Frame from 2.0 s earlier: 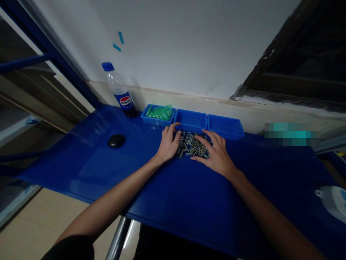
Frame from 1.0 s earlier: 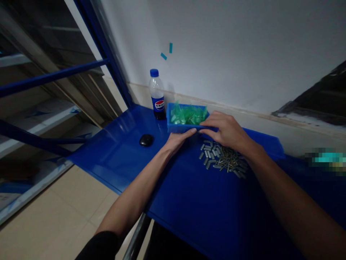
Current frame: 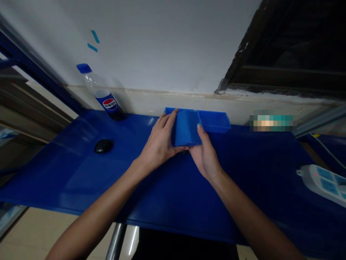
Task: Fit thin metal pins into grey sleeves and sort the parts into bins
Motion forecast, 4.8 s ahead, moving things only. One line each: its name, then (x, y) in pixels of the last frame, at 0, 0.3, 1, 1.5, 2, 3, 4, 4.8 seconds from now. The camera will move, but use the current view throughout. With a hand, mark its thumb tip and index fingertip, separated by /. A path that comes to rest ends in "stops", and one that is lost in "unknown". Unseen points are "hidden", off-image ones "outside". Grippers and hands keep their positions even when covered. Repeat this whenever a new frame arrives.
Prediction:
blue plastic bin: (183, 129) (187, 130) (187, 131) (188, 134) (176, 128) (148, 116) stops
heap of small green bags: hidden hidden hidden hidden (170, 153) (170, 153) (176, 152) (178, 144)
left hand: (190, 148)/(180, 109) (191, 148)/(192, 111) (188, 146)/(194, 113) (187, 148)/(192, 119) (183, 140)/(178, 112) unknown
right hand: (199, 123)/(185, 116) (206, 127)/(192, 122) (208, 133)/(202, 126) (206, 133)/(200, 127) (200, 132)/(194, 124) (155, 124)/(156, 124) (201, 140)/(199, 137) (186, 149)/(190, 129)

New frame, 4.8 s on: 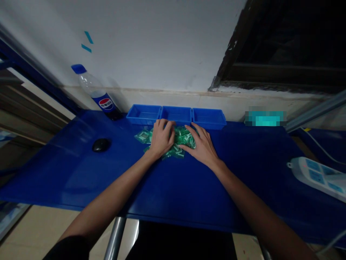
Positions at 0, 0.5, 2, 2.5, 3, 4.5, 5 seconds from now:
small green parts bag: hidden hidden (186, 138) (188, 137) (191, 135) (157, 115) (142, 114)
left hand: (173, 129)/(176, 126) (172, 133)/(176, 133) (177, 136)/(180, 135) (180, 136)/(182, 136) (186, 139)/(181, 147) (164, 115)/(167, 121) (181, 125)/(182, 129)
right hand: (181, 145)/(184, 126) (185, 139)/(185, 129) (192, 135)/(196, 138) (196, 132)/(197, 133) (198, 129)/(200, 131) (191, 143)/(200, 143) (196, 149)/(198, 142)

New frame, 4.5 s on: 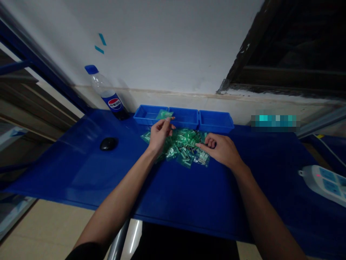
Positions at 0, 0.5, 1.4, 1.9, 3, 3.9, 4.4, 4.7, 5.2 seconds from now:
small green parts bag: (165, 116) (150, 115) (150, 115) hidden hidden hidden hidden hidden hidden
small green parts bag: (202, 157) (204, 150) (190, 124) (156, 116) hidden hidden hidden hidden hidden
small green parts bag: hidden hidden hidden (207, 137) (193, 132) (154, 115) hidden hidden hidden
small green parts bag: hidden hidden hidden hidden hidden (193, 137) (192, 133) (189, 134) (162, 109)
left hand: (172, 117)/(175, 122) (189, 126)/(189, 131) (190, 127)/(184, 135) (173, 117)/(175, 118) (195, 137)/(184, 148) (182, 121)/(182, 129) (191, 138)/(183, 145) (190, 137)/(181, 145) (168, 113)/(169, 115)
right hand: (198, 145)/(207, 145) (203, 152)/(206, 145) (204, 131)/(204, 130) (206, 146)/(207, 136) (196, 135)/(198, 139) (196, 141)/(201, 138) (196, 133)/(196, 127) (194, 134)/(192, 127) (196, 133)/(193, 127)

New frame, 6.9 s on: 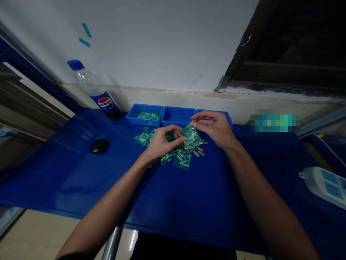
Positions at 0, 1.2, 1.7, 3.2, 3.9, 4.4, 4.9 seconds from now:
small green parts bag: (191, 136) (150, 115) hidden hidden hidden hidden hidden
small green parts bag: (182, 160) (182, 160) (182, 160) (186, 134) hidden hidden hidden
left hand: (188, 138)/(184, 133) (164, 116)/(166, 121) (173, 121)/(175, 127) (184, 137)/(178, 143) (154, 110)/(161, 117) (156, 111)/(164, 120) (158, 111)/(165, 121)
right hand: (190, 124)/(191, 120) (187, 141)/(184, 132) (187, 141)/(183, 136) (184, 137)/(189, 129) (182, 139)/(171, 136) (179, 142)/(172, 138) (185, 136)/(175, 134)

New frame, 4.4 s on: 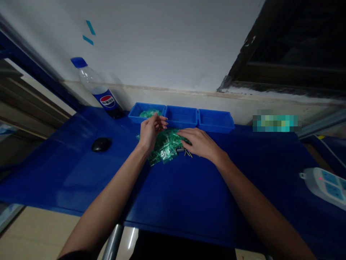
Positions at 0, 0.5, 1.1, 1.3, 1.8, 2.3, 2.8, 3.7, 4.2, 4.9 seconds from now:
small green parts bag: hidden (178, 137) (183, 127) (178, 124) (152, 113) hidden hidden hidden hidden hidden
small green parts bag: hidden hidden hidden hidden (182, 140) (177, 138) (178, 134) (181, 123) (161, 110) (152, 113)
left hand: (159, 110)/(166, 119) (161, 110)/(167, 121) (183, 130)/(176, 137) (175, 122)/(169, 134) (164, 112)/(167, 121) (167, 113)/(169, 124) (169, 115)/(170, 126) (182, 130)/(179, 137) (161, 111)/(165, 121) (165, 136)/(167, 128)
right hand: (181, 142)/(174, 137) (187, 136)/(176, 133) (186, 123)/(187, 118) (186, 123)/(186, 119) (178, 147)/(174, 138) (184, 140)/(178, 140) (186, 132)/(178, 130) (188, 121)/(187, 117) (185, 128)/(184, 123) (176, 141)/(169, 137)

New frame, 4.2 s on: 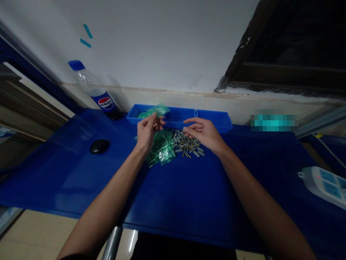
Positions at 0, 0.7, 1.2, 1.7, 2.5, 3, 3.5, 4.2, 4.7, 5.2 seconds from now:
small green parts bag: (158, 111) (150, 114) hidden hidden hidden hidden hidden hidden hidden hidden
small green parts bag: hidden hidden hidden (171, 127) (148, 114) hidden hidden hidden hidden hidden
small green parts bag: hidden hidden hidden hidden hidden hidden (153, 134) (170, 133) (147, 113) (147, 113)
left hand: (159, 112)/(162, 122) (163, 137)/(166, 129) (153, 131)/(161, 123) (168, 132)/(167, 126) (154, 131)/(155, 124) (155, 139)/(156, 129) (150, 135)/(155, 127) (169, 134)/(169, 130) (145, 124)/(153, 117) (157, 142)/(157, 127)
right hand: (183, 129)/(182, 124) (174, 142)/(168, 138) (175, 137)/(169, 135) (167, 134)/(171, 130) (173, 129)/(173, 130) (172, 129)/(172, 131) (170, 131)/(171, 133) (171, 133)/(175, 132) (174, 129)/(174, 129) (174, 130)/(174, 129)

